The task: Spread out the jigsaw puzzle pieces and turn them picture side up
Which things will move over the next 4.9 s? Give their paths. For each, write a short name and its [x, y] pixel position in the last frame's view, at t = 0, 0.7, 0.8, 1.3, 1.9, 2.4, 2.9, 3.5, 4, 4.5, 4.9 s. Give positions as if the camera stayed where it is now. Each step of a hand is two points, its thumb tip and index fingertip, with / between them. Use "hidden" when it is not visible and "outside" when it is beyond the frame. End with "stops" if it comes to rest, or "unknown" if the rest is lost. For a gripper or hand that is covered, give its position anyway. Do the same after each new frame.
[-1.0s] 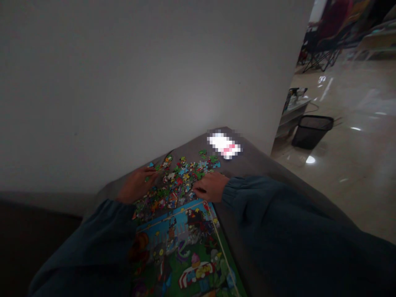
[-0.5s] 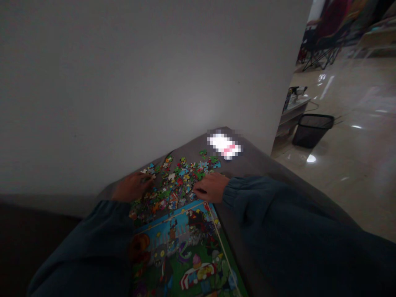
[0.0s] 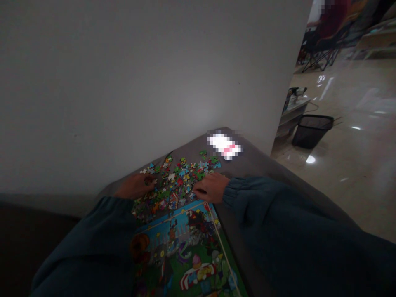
left hand: [155, 184]/[155, 181] [139, 173]/[140, 171] [141, 173]/[141, 169] [144, 175]/[145, 175] [144, 177]/[145, 176] [150, 176]/[151, 174] [156, 183]/[155, 184] [141, 191]/[141, 188] [128, 188]/[129, 187] [141, 180]/[141, 178] [149, 177]/[150, 176]

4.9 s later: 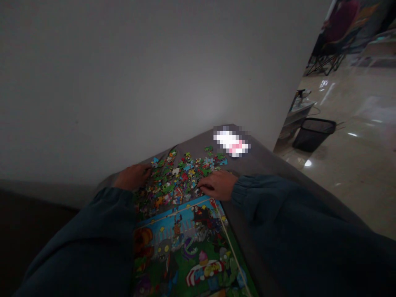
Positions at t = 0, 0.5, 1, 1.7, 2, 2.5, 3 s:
blue jigsaw puzzle piece: [155, 162] [155, 162] [155, 162] [165, 159] [159, 157] hidden hidden
left hand: [151, 171]/[152, 170] [145, 168]/[145, 171] [152, 167]/[151, 165] [173, 161]/[168, 163] [165, 156]/[159, 160] [170, 157]/[169, 158] [168, 151]/[167, 154]

